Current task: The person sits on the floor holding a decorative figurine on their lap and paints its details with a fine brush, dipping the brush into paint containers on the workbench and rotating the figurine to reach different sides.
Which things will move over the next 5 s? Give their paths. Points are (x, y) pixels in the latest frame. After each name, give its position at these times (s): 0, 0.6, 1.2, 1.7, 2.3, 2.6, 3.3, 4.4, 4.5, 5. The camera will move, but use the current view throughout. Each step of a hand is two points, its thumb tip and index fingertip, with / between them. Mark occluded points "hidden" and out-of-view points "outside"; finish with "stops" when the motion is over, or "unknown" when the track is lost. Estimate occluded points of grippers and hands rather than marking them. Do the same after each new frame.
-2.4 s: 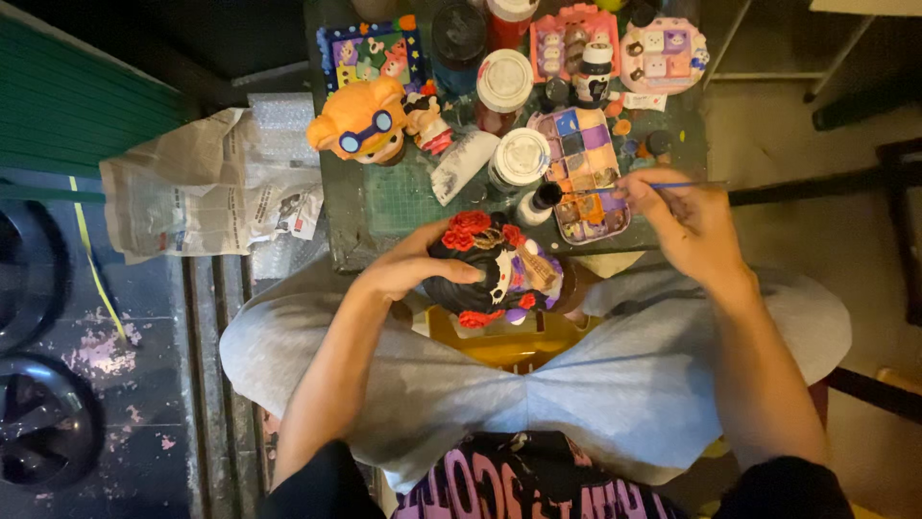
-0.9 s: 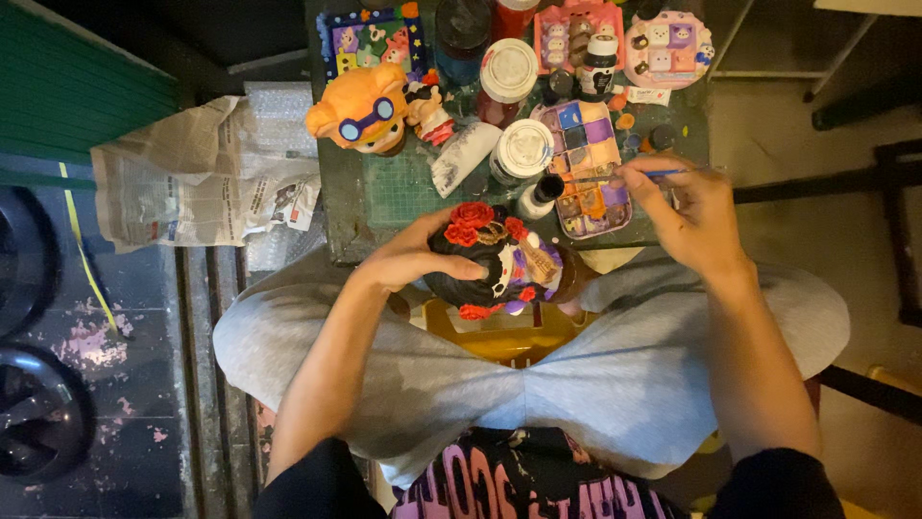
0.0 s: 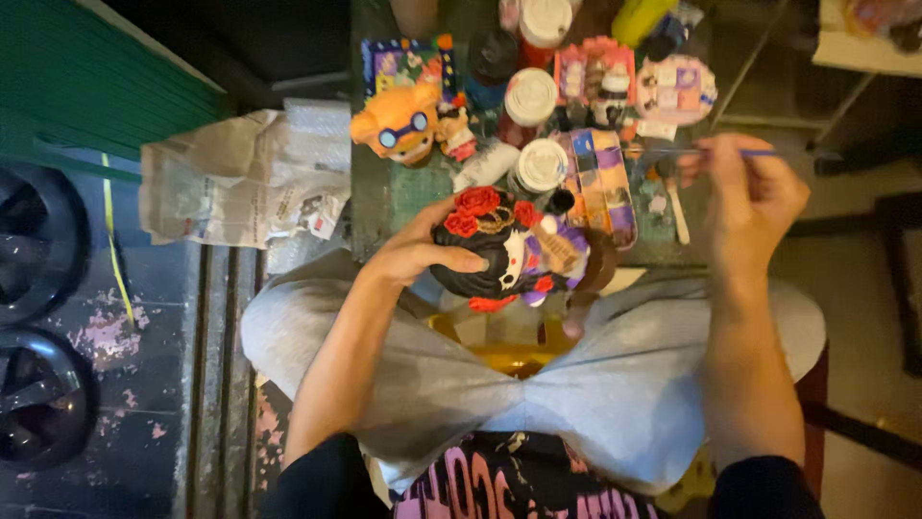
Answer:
black-haired doll figurine with red roses and purple dress: (516, 252) (535, 212) (531, 219) (531, 218) (534, 227) stops
fine blue paintbrush: (720, 153) (676, 250) (660, 234) (669, 224) (690, 222) (683, 222) (685, 219) (694, 222) (695, 223) (687, 222)
left hand: (472, 268)/(489, 198) (474, 234)/(495, 156) (477, 241)/(506, 160) (479, 241)/(503, 161) (485, 258)/(525, 167) stops
right hand: (727, 139)/(715, 140) (658, 243)/(649, 228) (639, 228)/(631, 218) (636, 220)/(628, 210) (654, 220)/(640, 207) (640, 216)/(629, 204) (645, 212)/(630, 206) (641, 213)/(647, 209) (638, 215)/(648, 208) (630, 211)/(639, 207)

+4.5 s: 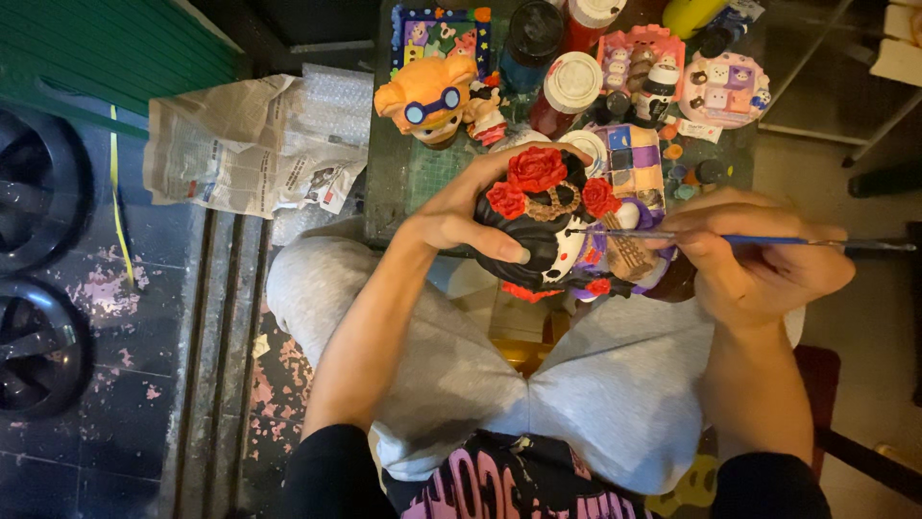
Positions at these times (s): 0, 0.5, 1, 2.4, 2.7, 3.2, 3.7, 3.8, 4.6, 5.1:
black-haired doll figurine with red roses and purple dress: (568, 228) (570, 228) (569, 228) (579, 239) (571, 269) (600, 277) (598, 284) stops
fine blue paintbrush: (749, 239) (741, 237) (741, 238) (775, 221) (761, 283) (808, 265) (708, 265) (695, 264) (682, 252) (682, 250)
left hand: (509, 260)/(563, 167) (510, 257)/(560, 165) (512, 259)/(563, 163) (501, 252)/(561, 166) (494, 255)/(570, 198) (549, 256)/(605, 211) (551, 284)/(608, 229) (548, 286)/(602, 231) stops
right hand: (686, 224)/(695, 218) (679, 220)/(686, 215) (676, 219)/(681, 216) (744, 220)/(737, 207) (731, 281)/(720, 253) (767, 257)/(738, 255) (664, 254)/(661, 262) (649, 252)/(653, 261) (639, 240)/(643, 250) (639, 240)/(643, 248)

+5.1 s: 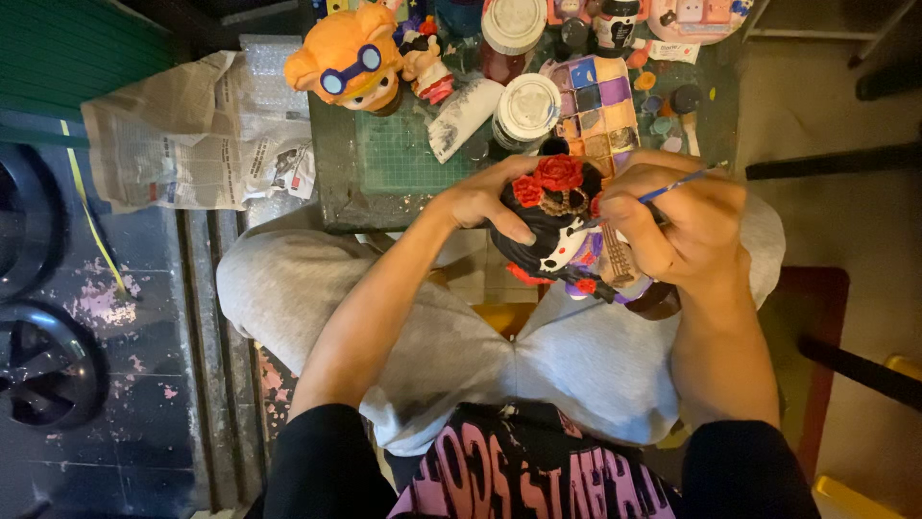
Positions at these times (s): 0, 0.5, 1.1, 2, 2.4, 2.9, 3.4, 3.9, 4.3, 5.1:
fine blue paintbrush: (655, 195) (659, 190) (660, 190) (676, 196) (647, 210) (642, 206) stops
right hand: (607, 189)/(614, 197) (609, 189)/(618, 195) (609, 188)/(618, 194) (615, 198)/(628, 199) (579, 227)/(607, 209) (574, 223)/(608, 204) (578, 220)/(612, 209) stops

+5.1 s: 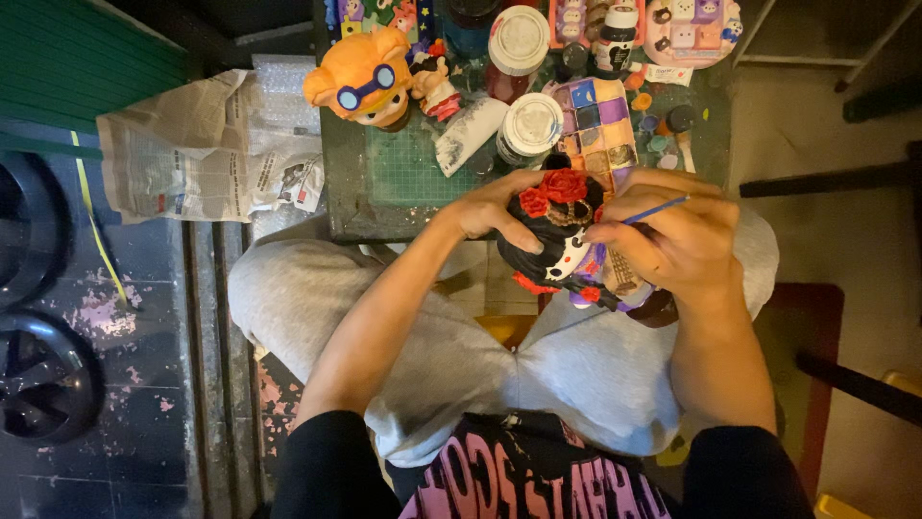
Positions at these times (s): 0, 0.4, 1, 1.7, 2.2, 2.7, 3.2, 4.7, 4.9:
black-haired doll figurine with red roses and purple dress: (579, 245) (580, 246) (580, 245) (579, 244) (587, 249) (587, 256) (586, 256) (600, 259) (601, 258)
fine blue paintbrush: (643, 215) (646, 217) (645, 218) (653, 217) (777, 258) (743, 262) (735, 265) (742, 281) (742, 281)
left hand: (537, 252)/(585, 188) (536, 252)/(584, 188) (539, 251)/(583, 186) (540, 251)/(585, 187) (528, 267)/(565, 178) (542, 290)/(569, 187) (542, 293)/(569, 187) (564, 322)/(561, 205) (564, 320)/(560, 204)
right hand: (582, 228)/(609, 215) (584, 232)/(611, 219) (590, 223)/(608, 219) (596, 215)/(611, 216) (796, 252)/(768, 243) (710, 249)/(692, 242) (697, 253)/(691, 245) (717, 278)/(695, 268) (716, 277)/(699, 269)

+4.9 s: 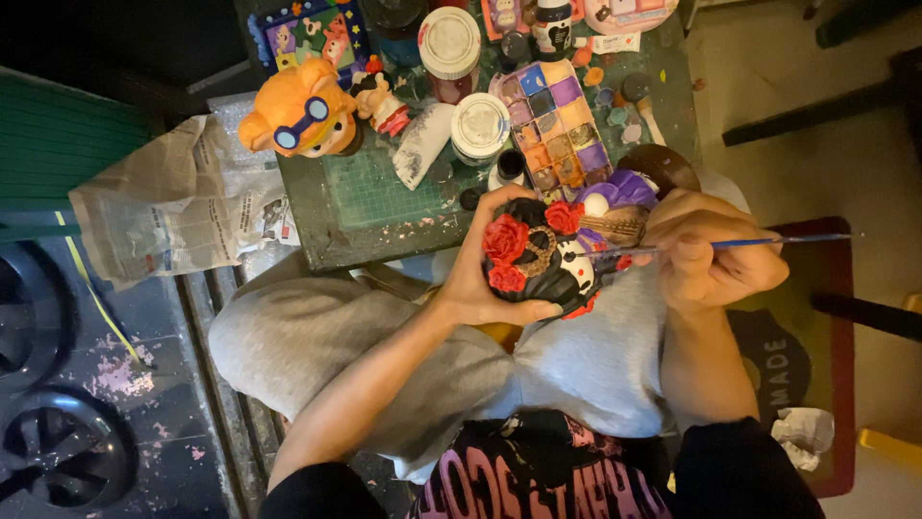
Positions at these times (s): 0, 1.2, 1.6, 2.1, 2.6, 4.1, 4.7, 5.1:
fine blue paintbrush: (717, 245) (723, 286) (714, 300) (705, 317) (700, 317) (699, 322) (711, 312) (714, 307)
right hand: (688, 246)/(675, 238) (677, 289)/(669, 259) (664, 305)/(658, 271) (645, 322)/(658, 283) (636, 319)/(655, 284) (635, 320)/(652, 287) (662, 309)/(662, 279) (659, 301)/(659, 273)

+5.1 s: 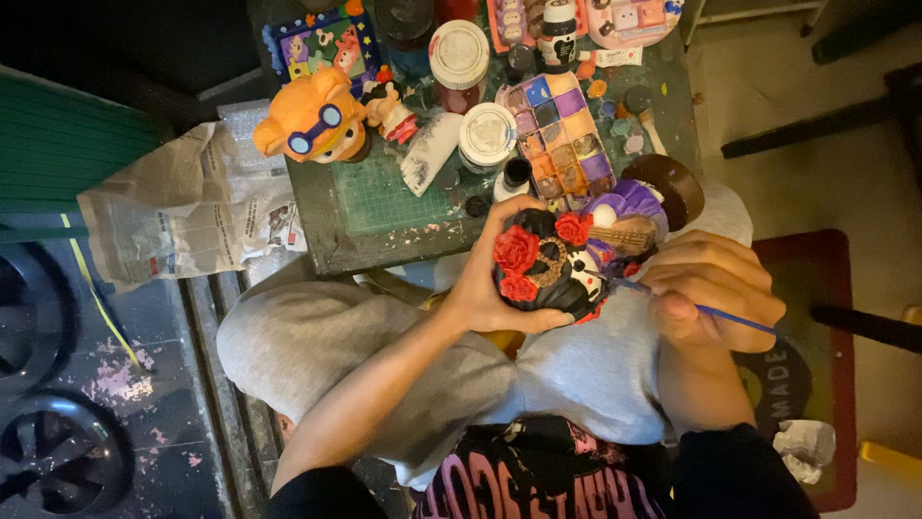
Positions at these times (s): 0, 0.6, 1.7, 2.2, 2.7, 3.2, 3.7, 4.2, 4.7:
black-haired doll figurine with red roses and purple dress: (589, 245) (586, 255) (420, 190) (423, 194) (429, 191) (429, 185) stops
fine blue paintbrush: (716, 313) (770, 254) (600, 300) (596, 315) (607, 308) (602, 309) (598, 304) stops
left hand: (564, 317)/(539, 206) (556, 341)/(543, 224) (515, 264)/(379, 255) (518, 267)/(379, 260) (520, 266)/(380, 256) (517, 263)/(385, 253) (520, 262)/(386, 249) stops
right hand: (662, 307)/(662, 280) (814, 262)/(764, 249) (601, 317)/(577, 268) (588, 327)/(567, 278) (599, 315)/(572, 269) (591, 320)/(568, 270) (582, 311)/(566, 262) stops

